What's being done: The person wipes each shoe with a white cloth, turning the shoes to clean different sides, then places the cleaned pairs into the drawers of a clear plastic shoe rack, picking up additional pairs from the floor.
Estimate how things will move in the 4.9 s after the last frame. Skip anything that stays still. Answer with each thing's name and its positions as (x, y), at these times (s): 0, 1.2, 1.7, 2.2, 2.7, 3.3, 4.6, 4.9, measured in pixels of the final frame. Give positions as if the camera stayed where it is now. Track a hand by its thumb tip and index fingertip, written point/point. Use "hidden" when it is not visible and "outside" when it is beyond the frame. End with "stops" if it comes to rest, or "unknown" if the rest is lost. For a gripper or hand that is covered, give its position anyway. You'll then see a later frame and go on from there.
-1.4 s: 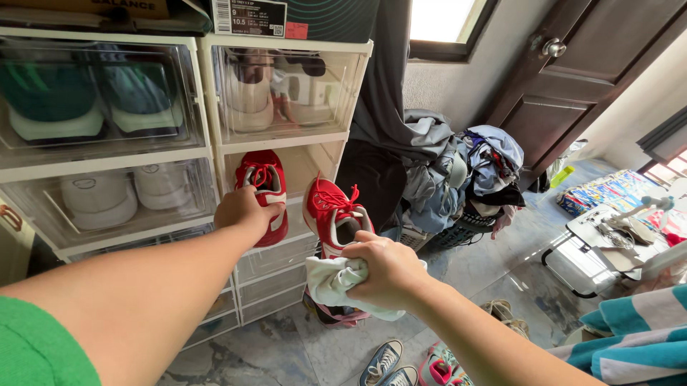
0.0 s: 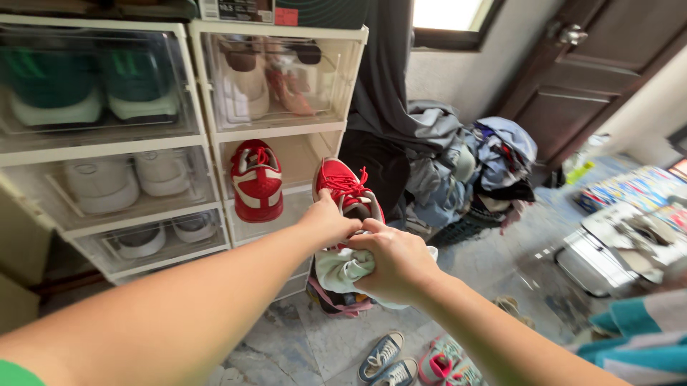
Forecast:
red and white sneaker: (347, 198) (239, 263) (222, 281) (233, 265) (234, 250) (236, 239) (235, 232) (197, 224)
white cloth: (349, 272) (273, 198) (227, 211) (280, 181) (286, 163) (279, 198) (279, 179) (231, 246)
left hand: (361, 226)/(322, 198) (195, 243)/(214, 215) (180, 255)/(198, 222) (184, 254)/(201, 224) (184, 236)/(203, 206) (192, 226)/(208, 209) (187, 218)/(196, 198) (156, 221)/(166, 210)
right hand: (360, 285)/(348, 252) (302, 218)/(279, 188) (261, 234)/(236, 198) (299, 205)/(284, 170) (302, 185)/(290, 150) (291, 225)/(287, 185) (284, 205)/(284, 168) (248, 288)/(239, 239)

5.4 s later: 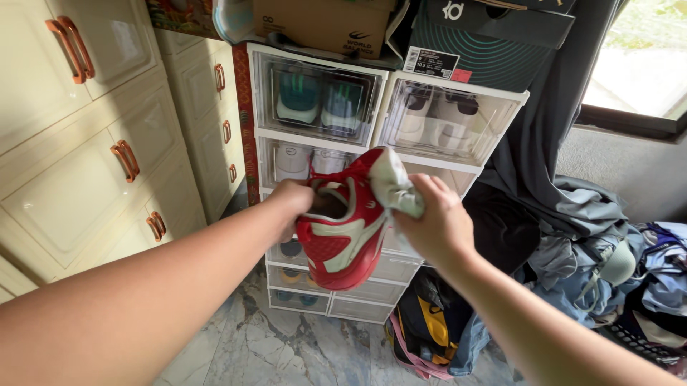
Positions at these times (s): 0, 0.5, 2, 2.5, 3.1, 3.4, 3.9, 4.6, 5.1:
red and white sneaker: (343, 222) (349, 227) (409, 216) (349, 225) (327, 182) (341, 201) (352, 203) (350, 253) (330, 257)
white cloth: (395, 186) (450, 196) (387, 220) (402, 226) (379, 198) (414, 223) (392, 199) (385, 199) (380, 190)
left hand: (326, 203)/(332, 195) (318, 206)/(340, 196) (332, 162)/(347, 205) (352, 199)/(358, 207) (359, 203)/(352, 205) (347, 206)/(335, 199) (356, 225)/(343, 196) (352, 197)/(363, 204) (373, 224)/(373, 215)
right hand: (392, 212)/(402, 181) (436, 187)/(438, 171) (389, 206)/(375, 198) (407, 232)/(405, 202) (379, 229)/(382, 191) (414, 249)/(416, 217) (386, 224)/(394, 188) (396, 227)/(384, 189) (391, 216)/(384, 177)

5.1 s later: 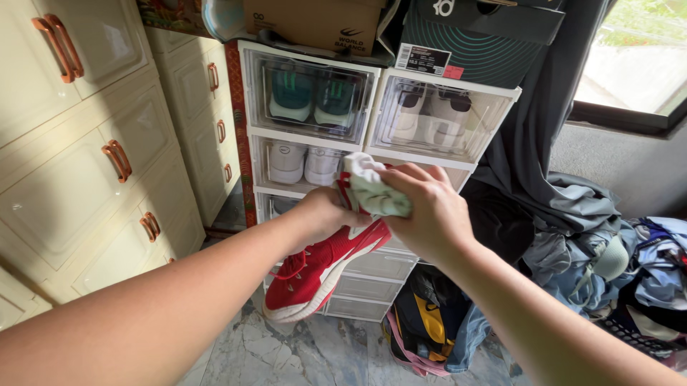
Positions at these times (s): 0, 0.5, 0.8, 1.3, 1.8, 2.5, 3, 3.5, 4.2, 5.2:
red and white sneaker: (325, 255) (328, 258) (325, 248) (319, 223) (319, 222) (328, 248) (359, 231) (357, 230) (347, 232) (345, 240)
white cloth: (374, 188) (380, 191) (410, 195) (381, 232) (368, 207) (429, 235) (409, 251) (400, 224) (405, 189) (376, 206)
left hand: (367, 221)/(368, 213) (372, 229)/(372, 218) (352, 181)/(348, 209) (331, 164)/(325, 177) (328, 164)/(331, 177) (370, 211)/(366, 217) (411, 249)/(377, 244) (376, 214)/(361, 233) (342, 213)/(330, 234) (353, 226)/(332, 240)
right hand: (385, 213)/(377, 175) (397, 215)/(384, 180) (415, 215)/(408, 181) (370, 247)/(366, 208) (374, 240)/(368, 196) (415, 215)/(414, 209) (383, 229)/(398, 203) (366, 239)/(395, 217) (403, 217)/(411, 183) (381, 239)/(379, 196)

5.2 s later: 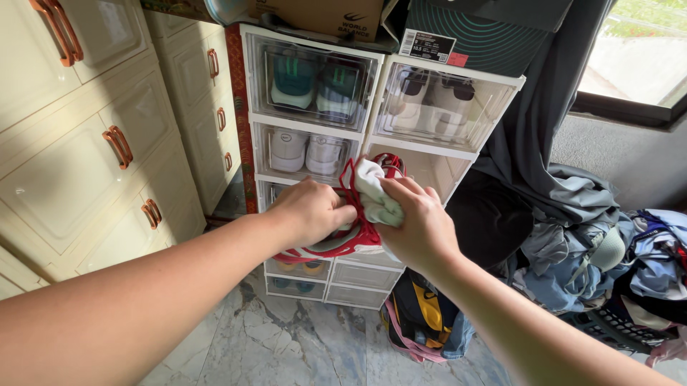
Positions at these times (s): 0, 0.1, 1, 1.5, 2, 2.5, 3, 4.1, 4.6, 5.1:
red and white sneaker: (390, 164) (390, 164) (390, 164) (390, 164) (384, 180) (402, 191) (396, 190) (398, 180) (405, 187) (419, 180)
red and white sneaker: (346, 227) (346, 227) (416, 218) (436, 232) (467, 218) (453, 211) (423, 179) (409, 173) (421, 167) (421, 167)
white cloth: (377, 194) (384, 195) (406, 308) (447, 307) (465, 297) (457, 275) (429, 218) (415, 205) (434, 232) (409, 264)
left hand: (354, 214)/(333, 227) (354, 212)/(335, 228) (430, 208)/(436, 223) (437, 207)/(441, 216) (381, 202)/(362, 179) (381, 204)/(357, 190) (376, 206)/(346, 192) (374, 208)/(349, 190) (384, 217)/(359, 198) (393, 240)/(378, 218)
right hand: (381, 227)/(380, 184) (391, 225)/(390, 185) (400, 319)/(406, 235) (440, 309)/(456, 260) (463, 303)/(464, 252) (452, 280)/(452, 235) (423, 219)/(428, 184) (407, 194)/(424, 161) (422, 220)/(416, 207) (392, 217)/(390, 222)

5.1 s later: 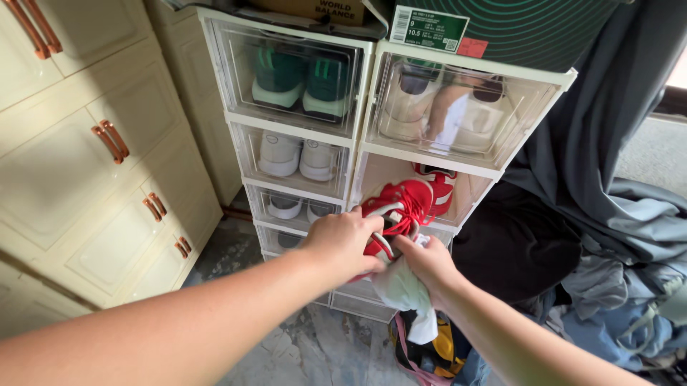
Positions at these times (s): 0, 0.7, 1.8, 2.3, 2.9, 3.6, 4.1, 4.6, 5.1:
red and white sneaker: (392, 220) (413, 229) (360, 233) (359, 229) (362, 216) (353, 214) (364, 223) (380, 249) (386, 215)
white cloth: (408, 295) (377, 311) (410, 241) (419, 230) (447, 241) (384, 202) (463, 237) (448, 204) (408, 256)
left hand: (384, 270)/(372, 240) (403, 212)/(413, 231) (372, 222)/(373, 234) (384, 241)/(384, 242) (377, 247)/(375, 246) (374, 250)/(365, 248) (367, 201)/(367, 208) (376, 205)/(380, 210) (363, 203)/(372, 205)
right hand: (394, 237)/(393, 242) (387, 269)/(420, 269) (413, 282)/(402, 238) (425, 264)/(418, 220) (439, 258)/(446, 222) (398, 240)/(375, 192) (459, 255)/(462, 220) (451, 238)/(443, 196) (396, 251)/(410, 214)

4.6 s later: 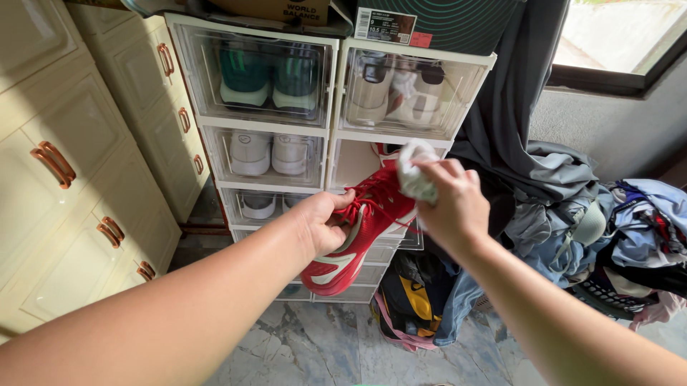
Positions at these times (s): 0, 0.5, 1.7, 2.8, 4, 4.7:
red and white sneaker: (363, 225) (360, 196) (375, 176) (382, 201) (365, 227) (355, 218)
white cloth: (416, 173) (393, 221) (410, 202) (476, 198) (443, 248) (368, 281)
left hand: (351, 188)/(354, 192) (336, 190)/(344, 190) (355, 194)/(369, 178) (384, 176)/(386, 191) (361, 185)/(368, 193) (344, 190)/(352, 196)
right hand: (423, 200)/(411, 166) (382, 218)/(388, 186) (409, 222)/(411, 183) (465, 197)/(472, 170) (438, 262)/(430, 230) (376, 300)/(352, 233)

